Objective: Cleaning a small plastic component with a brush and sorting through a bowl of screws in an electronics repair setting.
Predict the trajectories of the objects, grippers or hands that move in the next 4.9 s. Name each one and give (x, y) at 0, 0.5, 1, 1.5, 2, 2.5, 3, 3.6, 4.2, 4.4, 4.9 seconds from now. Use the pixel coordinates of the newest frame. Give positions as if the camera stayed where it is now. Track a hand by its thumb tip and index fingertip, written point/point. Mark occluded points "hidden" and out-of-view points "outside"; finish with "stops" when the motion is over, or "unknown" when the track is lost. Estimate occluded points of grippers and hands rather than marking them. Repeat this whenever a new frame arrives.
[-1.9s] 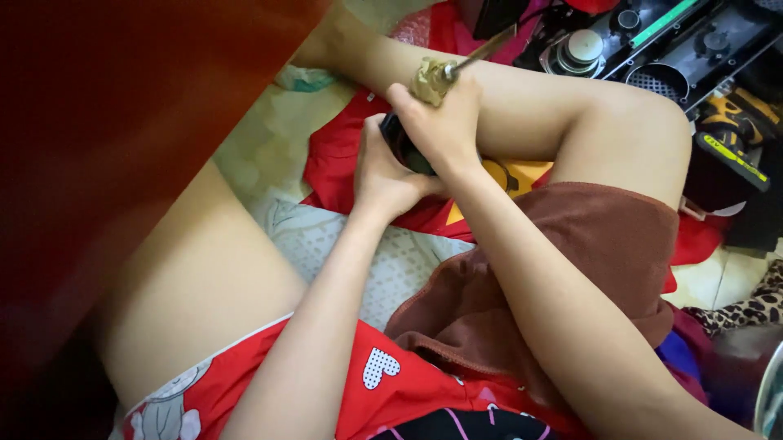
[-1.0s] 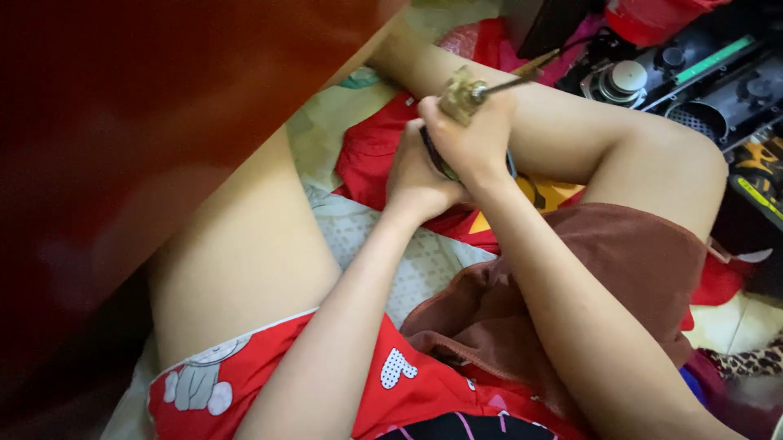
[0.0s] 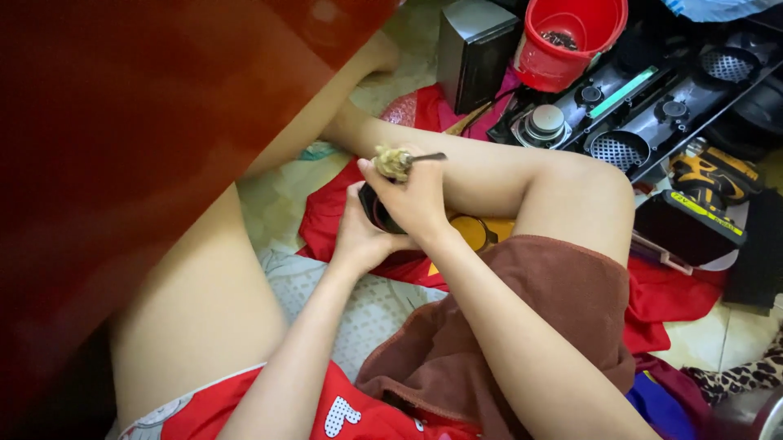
screwdriver with tape-wrapped handle: (395, 163) (396, 150) (498, 198) (462, 229) (452, 204) (345, 180) (354, 211) (354, 235) stops
black octagonal speaker housing: (384, 208) (383, 208) (414, 203) (413, 196) (385, 208) stops
brown towel: (508, 336) (508, 336) (508, 336) (508, 336) (508, 336) (508, 336) (497, 344) (500, 350) (530, 348) (529, 343) (542, 357)
left hand: (433, 237)/(383, 186) (433, 234)/(386, 189) (438, 219)/(385, 158) (436, 238)/(429, 161) (448, 157)/(469, 197) (359, 152)/(357, 194) (362, 224)/(339, 207) (455, 225)/(462, 218) (493, 292)/(486, 296) (488, 291)/(482, 295) (482, 300)/(478, 274)
right hand: (365, 167)/(377, 160) (373, 160)/(387, 151) (452, 197)/(462, 193) (419, 239)/(430, 243) (427, 208)/(422, 262) (496, 203)/(502, 192) (479, 297)/(487, 281) (486, 284)/(496, 279) (553, 179)/(548, 187) (591, 74)/(590, 77) (599, 62)/(600, 44)

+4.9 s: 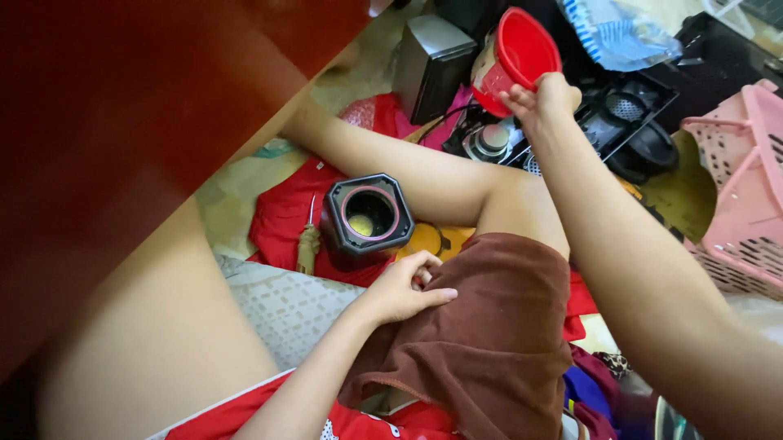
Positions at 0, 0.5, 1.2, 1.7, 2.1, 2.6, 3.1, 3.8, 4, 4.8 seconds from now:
red oval plastic bowl of screws: (514, 65) (529, 81) (494, 350) (501, 365) (481, 340) (461, 338) (440, 335) (457, 348) (462, 355) (463, 354)
left hand: (449, 298)/(441, 274) (443, 296)/(430, 268) outside/(436, 308) outside/(435, 312) (432, 434)/(440, 294) (407, 432)/(409, 290) (385, 419)/(384, 290) (405, 439)/(401, 299) outside/(403, 296) outside/(399, 297)
right hand: (541, 91)/(540, 75) (593, 120)/(604, 107) (626, 325)/(586, 288) (634, 338)/(597, 299) (599, 312)/(578, 262) (491, 367)/(465, 358) (459, 344)/(449, 319) (432, 369)/(415, 326) (427, 363)/(414, 334) (396, 385)/(368, 366)

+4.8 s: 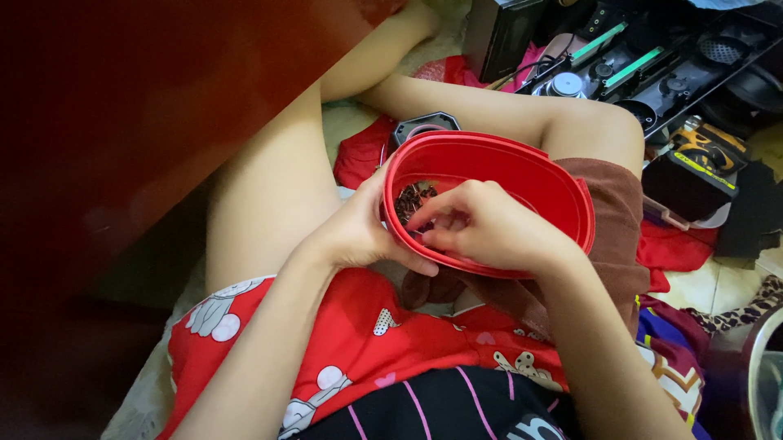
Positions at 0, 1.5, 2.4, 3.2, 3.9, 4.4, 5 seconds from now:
right hand: (433, 240)/(412, 230) (438, 224)/(429, 206) (421, 213)/(424, 218) (438, 202)/(447, 161) (448, 208)/(446, 182) (452, 181)/(443, 185) (459, 169)/(446, 212)

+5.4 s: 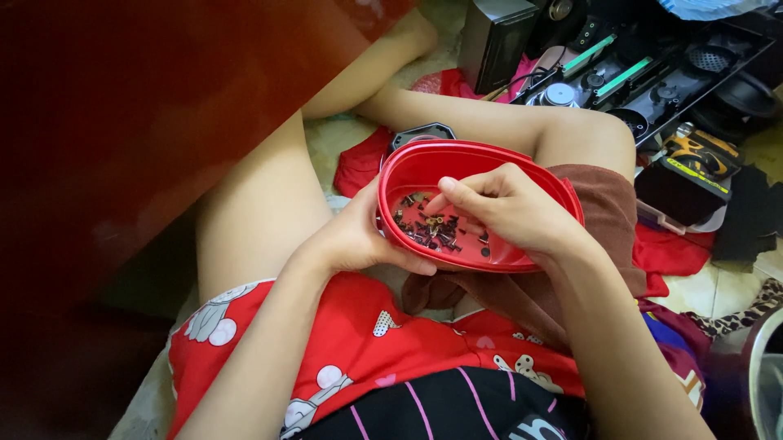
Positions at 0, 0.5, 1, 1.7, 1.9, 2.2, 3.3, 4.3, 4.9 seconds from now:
left hand: (431, 279)/(429, 177) (432, 280)/(432, 177) (419, 277)/(420, 175) (426, 280)/(427, 182) (425, 281)/(427, 179) (424, 278)/(424, 178) (426, 278)/(426, 178) (425, 278)/(424, 177) (411, 280)/(421, 173)
right hand: (443, 184)/(436, 212) (439, 196)/(440, 232) (599, 53)/(599, 76) (414, 211)/(408, 201) (413, 218)/(404, 208) (444, 225)/(432, 210) (431, 210)/(430, 205) (464, 157)/(458, 165) (511, 221)/(506, 224)

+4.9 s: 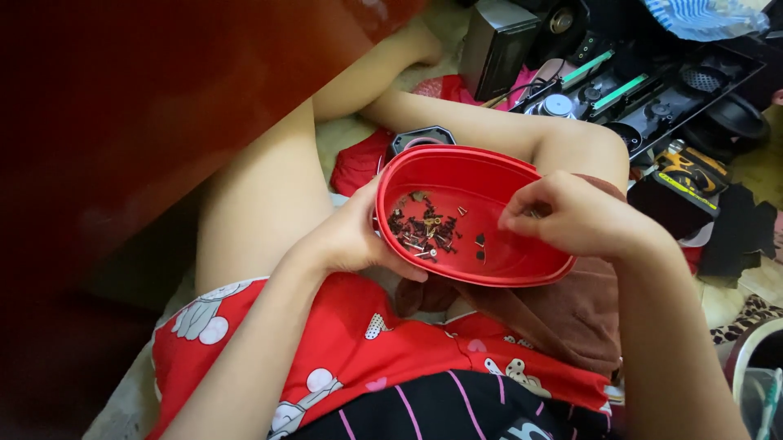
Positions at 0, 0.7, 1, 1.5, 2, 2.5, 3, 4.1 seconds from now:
right hand: (515, 228)/(509, 231) (503, 262)/(488, 250) (495, 260)/(483, 250) (484, 255)/(488, 254) (485, 251)/(488, 256) (473, 235)/(475, 236) (489, 246)/(485, 246) (491, 184)/(477, 189)

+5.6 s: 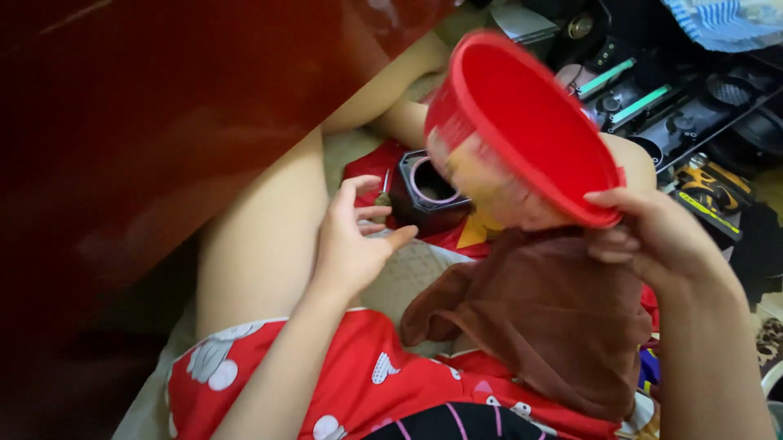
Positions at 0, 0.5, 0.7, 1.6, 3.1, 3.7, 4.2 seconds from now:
black octagonal speaker housing: (431, 187) (431, 187) (431, 187) (431, 153) (431, 153) (423, 151) (423, 153)
red oval plastic bowl of screws: (520, 137) (592, 41) (582, 36) (587, 27) (582, 41) stops
small silver screw: hidden hidden hidden hidden (469, 154) (464, 145) (459, 137)
left hand: (409, 239)/(380, 185) (391, 207)/(383, 189) (389, 200)/(383, 184) (430, 139)/(414, 120) (449, 154)/(425, 127) (463, 162)/(445, 129) (465, 178)/(444, 129)
right hand: (596, 198)/(615, 210) (606, 85)/(607, 89) (580, 81)/(577, 81) (572, 48)/(561, 72) (475, 131)/(464, 133) (488, 120)/(476, 128) (466, 135)/(460, 133)

